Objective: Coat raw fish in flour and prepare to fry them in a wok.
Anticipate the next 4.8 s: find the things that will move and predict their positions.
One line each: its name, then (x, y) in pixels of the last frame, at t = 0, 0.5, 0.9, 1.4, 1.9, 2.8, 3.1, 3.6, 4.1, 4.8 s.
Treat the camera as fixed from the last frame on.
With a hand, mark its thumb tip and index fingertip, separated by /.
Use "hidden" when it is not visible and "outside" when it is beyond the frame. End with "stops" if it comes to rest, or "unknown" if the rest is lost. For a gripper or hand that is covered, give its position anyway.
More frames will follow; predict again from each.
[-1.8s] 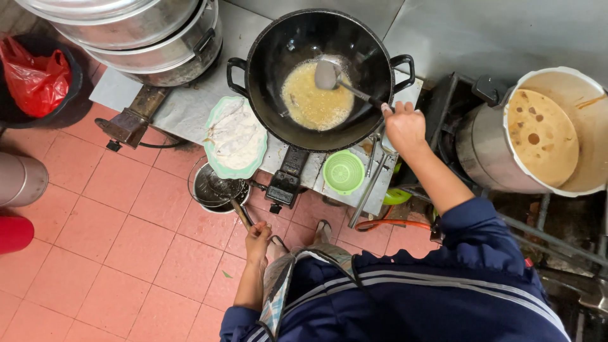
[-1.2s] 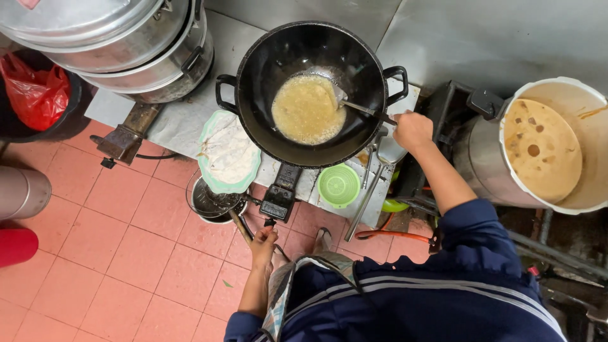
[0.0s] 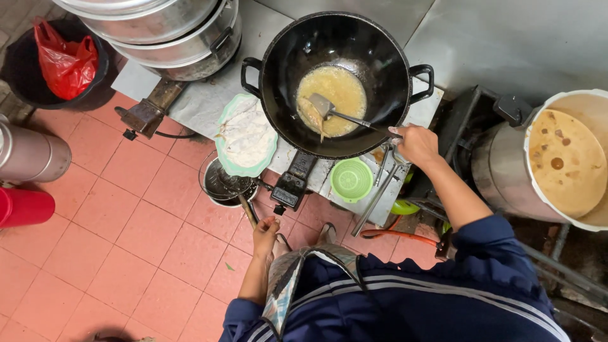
metal spatula with dark handle: (351, 119) (339, 120) (335, 126) (342, 125) (351, 125) (334, 132) (336, 128) (341, 127) (380, 95) (377, 95)
small frying fish: (313, 116) (303, 124) (300, 129) (300, 126) (304, 120) (298, 130) (300, 129) (308, 124) (324, 104) (343, 81)
left hand: (279, 221)/(274, 218) (269, 226)/(265, 222) (266, 228)/(263, 224) (265, 230)/(262, 226) (267, 231)/(263, 227) (269, 230)/(265, 226) (269, 230)/(264, 226) (270, 231)/(265, 227) (274, 228)/(269, 224) (287, 217)/(282, 214)
right hand: (396, 142)/(392, 133) (380, 144)/(379, 143) (375, 150)/(374, 150) (378, 147)/(378, 146) (390, 149)/(388, 146) (389, 164)/(381, 158) (386, 160)/(379, 154) (374, 151)/(373, 148) (410, 120)/(410, 119) (420, 121)/(413, 110)

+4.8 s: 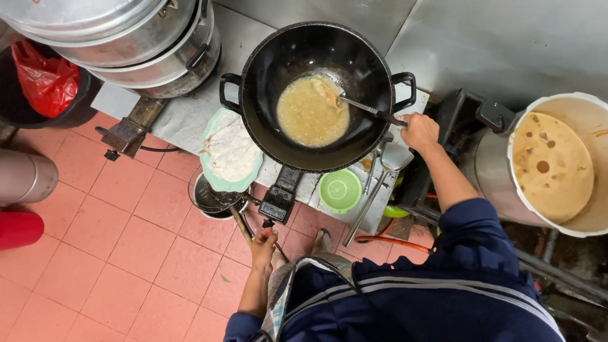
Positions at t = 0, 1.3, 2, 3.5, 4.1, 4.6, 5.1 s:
metal spatula with dark handle: (361, 105) (328, 137) (313, 150) (341, 102) (321, 108) (341, 100) (359, 117)
small frying fish: (326, 92) (297, 134) (286, 150) hidden hidden hidden hidden
left hand: (277, 232)/(272, 230) (258, 242)/(254, 238) (250, 248)/(246, 243) (263, 242)/(258, 238) (262, 242)/(258, 237) (261, 242)/(257, 238) (265, 239)/(262, 234)
right hand: (405, 130)/(398, 119) (370, 168)/(364, 159) (353, 180)/(350, 176) (364, 119)/(363, 116) (355, 128)/(352, 125) (370, 124)/(370, 121) (392, 158)/(392, 147)

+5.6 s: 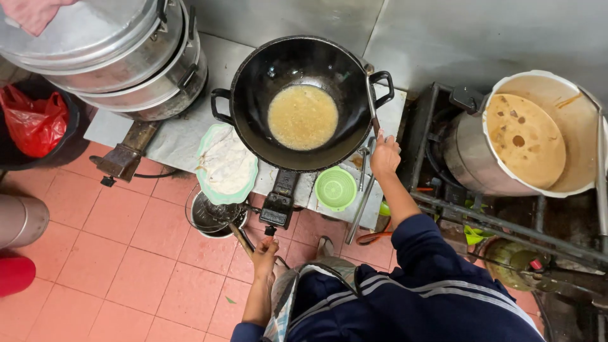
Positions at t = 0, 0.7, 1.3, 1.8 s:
metal spatula with dark handle: (371, 103) (378, 117) stops
left hand: (276, 242)/(273, 239) (289, 244)/(285, 241) (256, 262)/(255, 255) (294, 253)/(295, 250)
right hand: (380, 150)/(382, 131) (316, 197)/(314, 192) (294, 231)/(293, 224) (351, 263)/(351, 258)

